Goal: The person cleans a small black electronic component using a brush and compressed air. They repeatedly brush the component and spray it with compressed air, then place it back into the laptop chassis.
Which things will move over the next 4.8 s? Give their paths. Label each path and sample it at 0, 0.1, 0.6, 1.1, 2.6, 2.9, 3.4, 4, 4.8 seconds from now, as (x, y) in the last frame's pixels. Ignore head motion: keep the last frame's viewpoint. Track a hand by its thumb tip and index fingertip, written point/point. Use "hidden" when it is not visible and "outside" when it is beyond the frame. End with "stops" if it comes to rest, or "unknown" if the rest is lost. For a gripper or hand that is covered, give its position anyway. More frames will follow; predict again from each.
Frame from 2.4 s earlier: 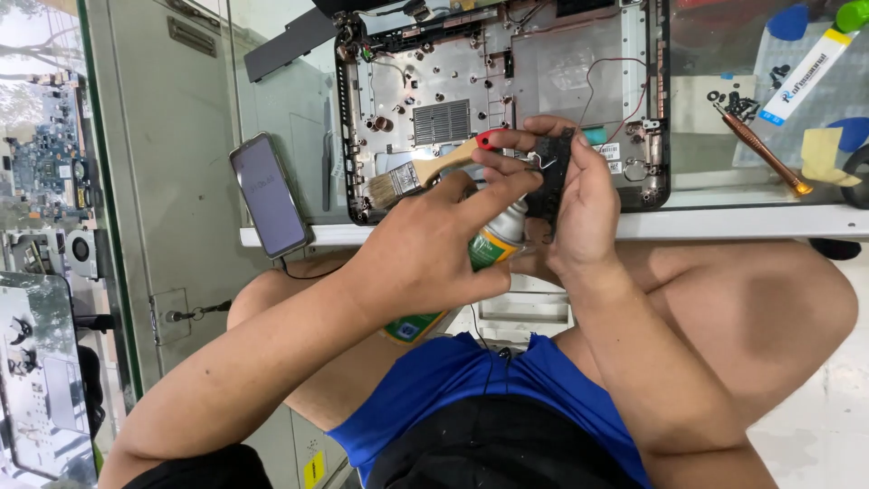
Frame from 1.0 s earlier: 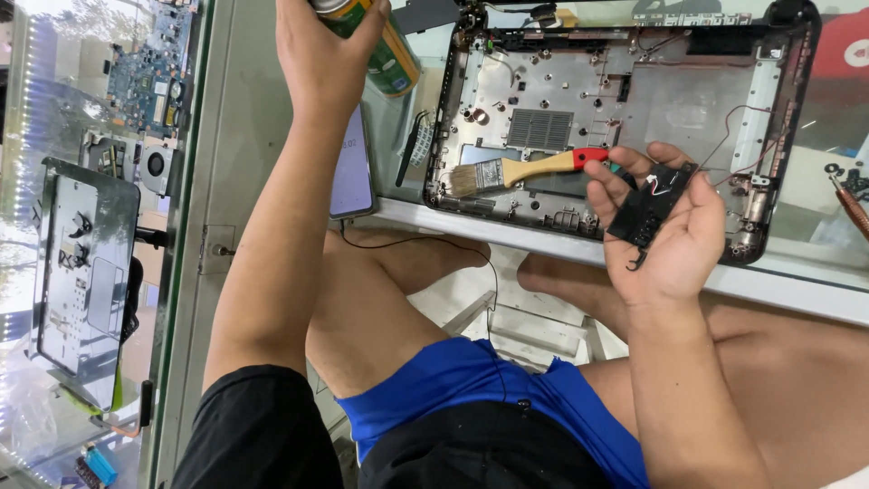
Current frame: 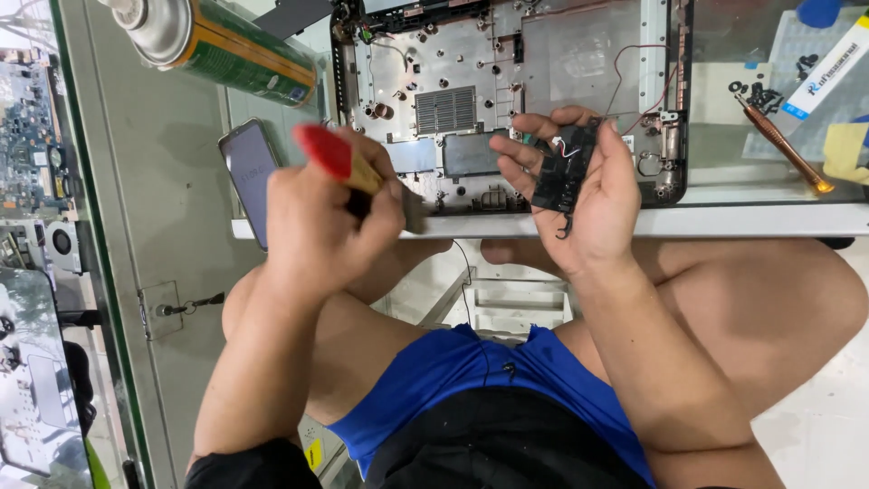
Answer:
wooden paintbrush with red tip: (360, 177) (413, 204) (510, 196) (517, 204) (507, 200) (475, 167) (486, 188) (476, 152) (495, 139)
wide black speaker module with white connector: (563, 170) (560, 172) (568, 166) (563, 172) (558, 179) (553, 183) stops
left hand: (390, 186)/(376, 179) (440, 202)/(444, 187) (522, 211)/(529, 173) (521, 218)/(529, 184) (523, 222)/(507, 192) (502, 178)/(495, 160) (506, 202)/(500, 178) (503, 168)/(497, 141) (527, 159)/(515, 132)
right hand: (604, 126)/(555, 121) (598, 125)/(553, 126) (598, 127)/(555, 133) (642, 121)/(553, 137) (619, 123)/(540, 145) (598, 127)/(519, 140) (597, 124)/(509, 133) (629, 128)/(505, 130) (641, 124)/(517, 120)

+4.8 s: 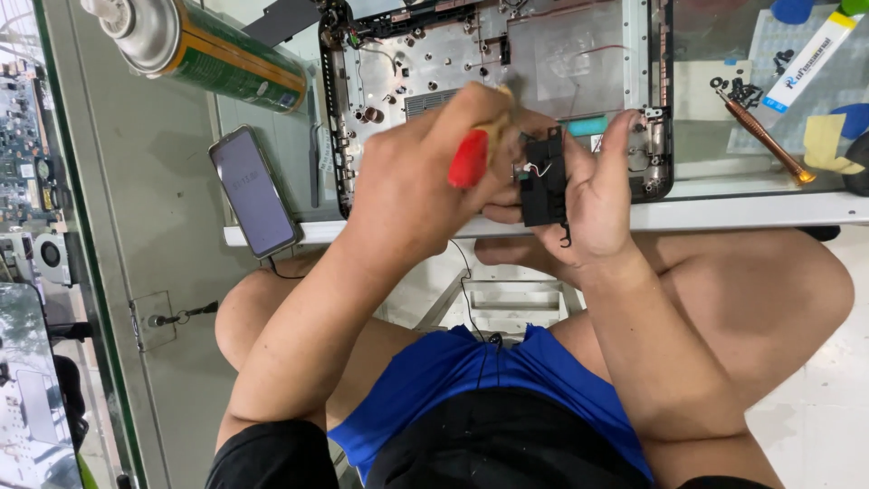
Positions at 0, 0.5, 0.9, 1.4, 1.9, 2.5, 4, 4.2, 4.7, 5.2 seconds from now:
wooden paintbrush with red tip: (489, 136) (508, 156) (505, 193) (490, 257) (474, 246) (487, 262) (380, 230) (391, 228) (425, 230) (415, 205)
wide black speaker module with white connector: (545, 181) (545, 189) (552, 190) (540, 183) (539, 181) (535, 185) (528, 175) (532, 172) (532, 158) (532, 153)
left hand: (520, 155)/(508, 128) (535, 165)/(524, 147) (521, 178)/(518, 168) (501, 255)/(505, 237) (497, 255)/(481, 235) (502, 262)/(494, 247) (395, 223)/(398, 209) (408, 224)/(407, 210) (447, 225)/(441, 207) (430, 198)/(420, 187)
right hand: (629, 119)/(509, 119) (625, 123)/(496, 120) (627, 121)/(510, 133) (627, 120)/(523, 147) (620, 121)/(520, 147) (614, 124)/(522, 150) (548, 140)/(526, 132) (550, 145)/(518, 124) (532, 146)/(515, 128) (528, 163)/(521, 105)

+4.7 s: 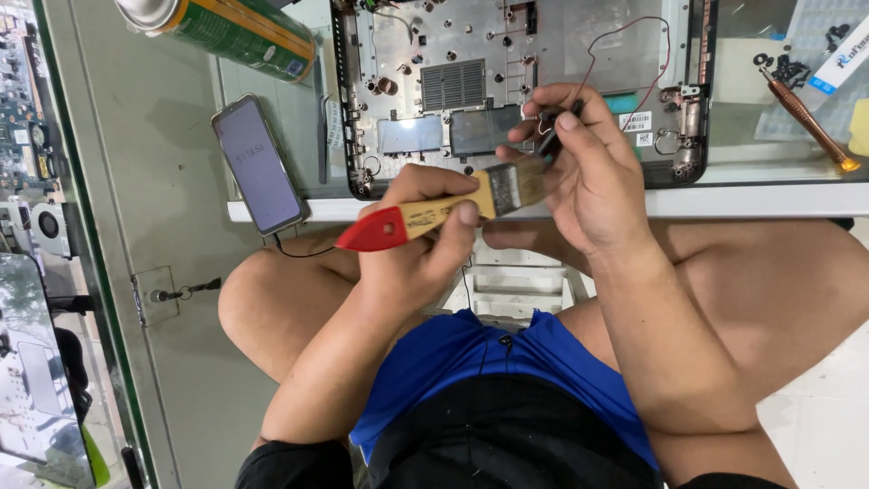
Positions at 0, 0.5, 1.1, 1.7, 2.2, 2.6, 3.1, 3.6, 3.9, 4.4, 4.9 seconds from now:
wooden paintbrush with red tip: (441, 211) (432, 183) (450, 211) (476, 186) (469, 198) (396, 215) (508, 199) (488, 180) (489, 174) (393, 166) (428, 276)
wide black speaker module with white connector: (557, 136) (556, 130) (579, 160) (552, 170) (561, 180) (570, 177) (566, 187) (557, 190) (555, 191) (554, 192) (545, 195)
left hand: (465, 205)/(459, 187) (449, 176)/(437, 163) (477, 211)/(467, 188) (513, 198)/(485, 170) (515, 206)/(485, 171) (432, 188)/(435, 178) (550, 183)/(556, 164) (539, 185)/(540, 185) (534, 178)/(531, 188) (440, 156)/(444, 175) (458, 260)/(459, 275)
right hand: (558, 122)/(539, 102) (551, 141)/(547, 77) (618, 106)/(574, 128) (683, 117)/(517, 111) (675, 118)/(514, 111) (683, 114)/(523, 98) (673, 132)/(516, 105) (645, 152)/(507, 110) (644, 151)/(506, 110) (646, 145)/(503, 111) (636, 146)/(497, 114)

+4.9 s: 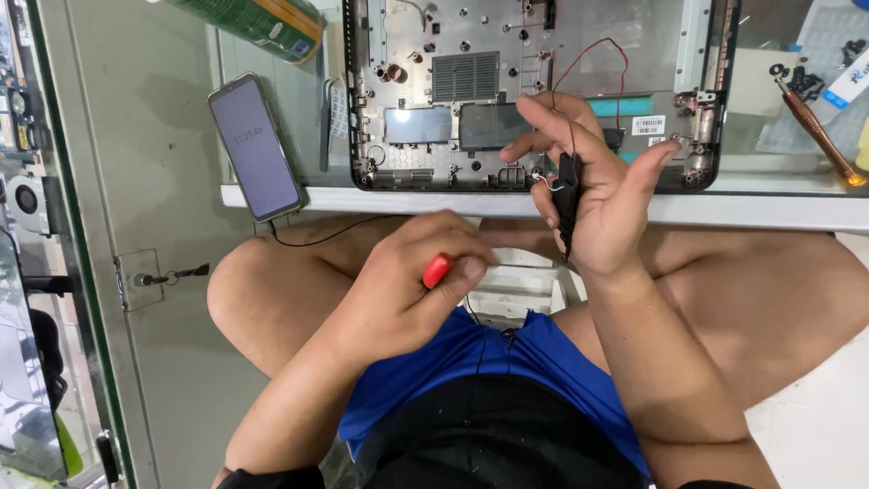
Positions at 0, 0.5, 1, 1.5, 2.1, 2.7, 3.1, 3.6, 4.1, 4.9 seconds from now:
wooden paintbrush with red tip: (441, 274) (514, 214) (521, 220) (531, 226) (486, 229) (426, 167) (377, 207) (420, 256) (411, 267) (412, 268)
wide black speaker module with white connector: (566, 197) (595, 195) (601, 193) (596, 189) (603, 142) (568, 168) (573, 150) (590, 136) (555, 48) (554, 32)
left hand: (474, 259)/(472, 274) (535, 226)/(542, 177) (539, 219)/(551, 182) (573, 227)/(554, 229) (521, 198)/(543, 188) (443, 111)/(450, 176) (421, 155)/(406, 215) (450, 234)/(450, 193) (437, 244)/(442, 192) (440, 246)/(442, 190)
right hand: (669, 151)/(519, 111) (712, 126)/(572, 57) (685, 133)/(581, 55) (626, 126)/(595, 50) (627, 125)/(579, 125) (593, 144)/(557, 144) (600, 126)/(551, 137) (626, 116)/(579, 110) (587, 27)/(583, 40) (606, 124)/(609, 108)

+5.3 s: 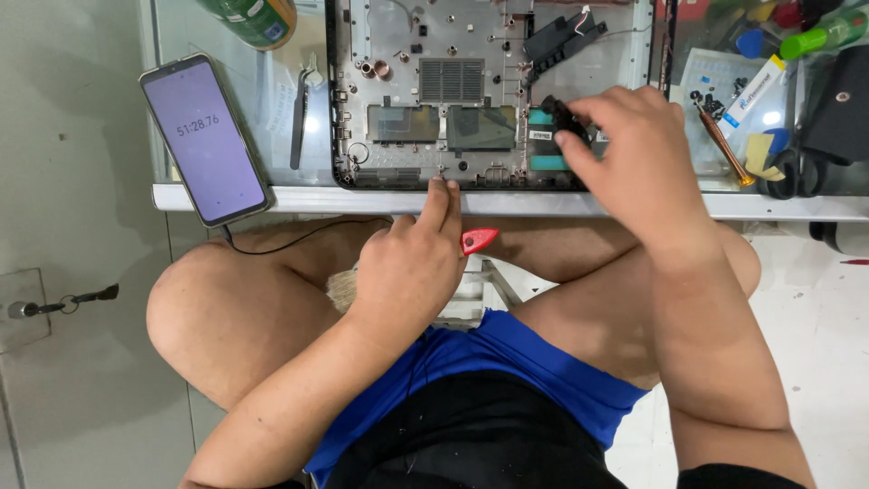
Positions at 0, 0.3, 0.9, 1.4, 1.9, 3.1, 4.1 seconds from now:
wooden paintbrush with red tip: (414, 265) (415, 260) (415, 254) (417, 248) (478, 150) (523, 195) (524, 174)
narrow black speaker module with white labels: (566, 122) (613, 47) (569, 34) (558, 51) (555, 49) (551, 67) (566, 76)
left hand: (445, 235)/(447, 183) (445, 235)/(450, 181) (438, 225)/(451, 178) (447, 229)/(451, 176) (491, 170)/(485, 112) (539, 199)/(545, 153) (533, 198)/(536, 146)
right hand: (564, 135)/(570, 108) (619, 51)/(606, 38) (553, 31)/(568, 24) (588, 0)/(549, 30) (563, 16)/(535, 30) (559, 31)/(533, 43) (567, 62)/(542, 70)

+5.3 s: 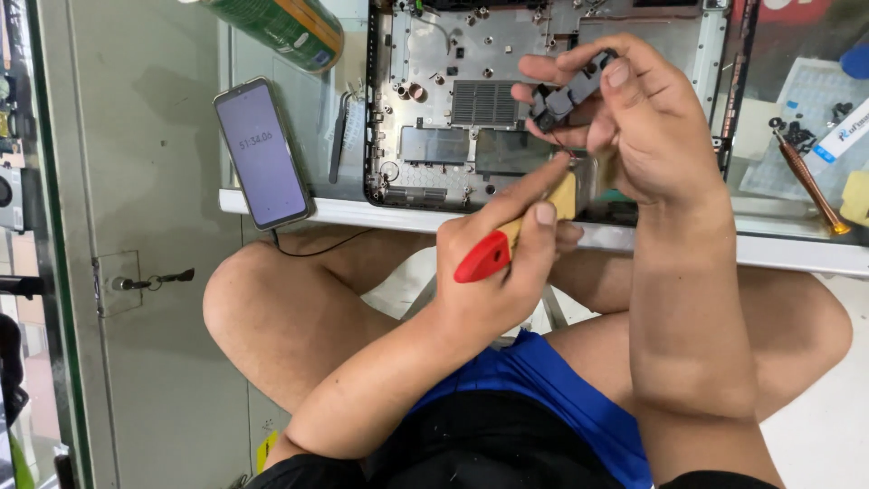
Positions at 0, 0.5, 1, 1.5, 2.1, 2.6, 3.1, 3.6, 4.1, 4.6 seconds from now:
wooden paintbrush with red tip: (530, 224) (480, 158) (460, 179) (498, 195) (487, 215) (486, 204) (472, 206) (481, 211) (529, 238) (590, 232)
narrow black speaker module with white labels: (573, 91) (605, 74) (596, 90) (583, 119) (574, 138) (571, 138) (611, 108) (623, 81) (646, 95) (648, 81)
left hand: (534, 206)/(540, 149) (465, 156)/(496, 148) (472, 186)/(474, 146) (519, 215)/(513, 170) (511, 209)/(507, 175) (507, 210)/(505, 176) (487, 200)/(490, 167) (491, 209)/(499, 175) (547, 238)/(551, 200) (602, 256)/(608, 207)
right hand: (606, 66)/(569, 67) (624, 77)/(590, 54) (635, 37)/(580, 27) (583, 59)/(550, 78) (564, 77)/(534, 100) (564, 78)/(535, 100) (612, 85)/(579, 58) (640, 32)/(599, 29) (683, 43)/(627, 8) (687, 33)/(634, 16)

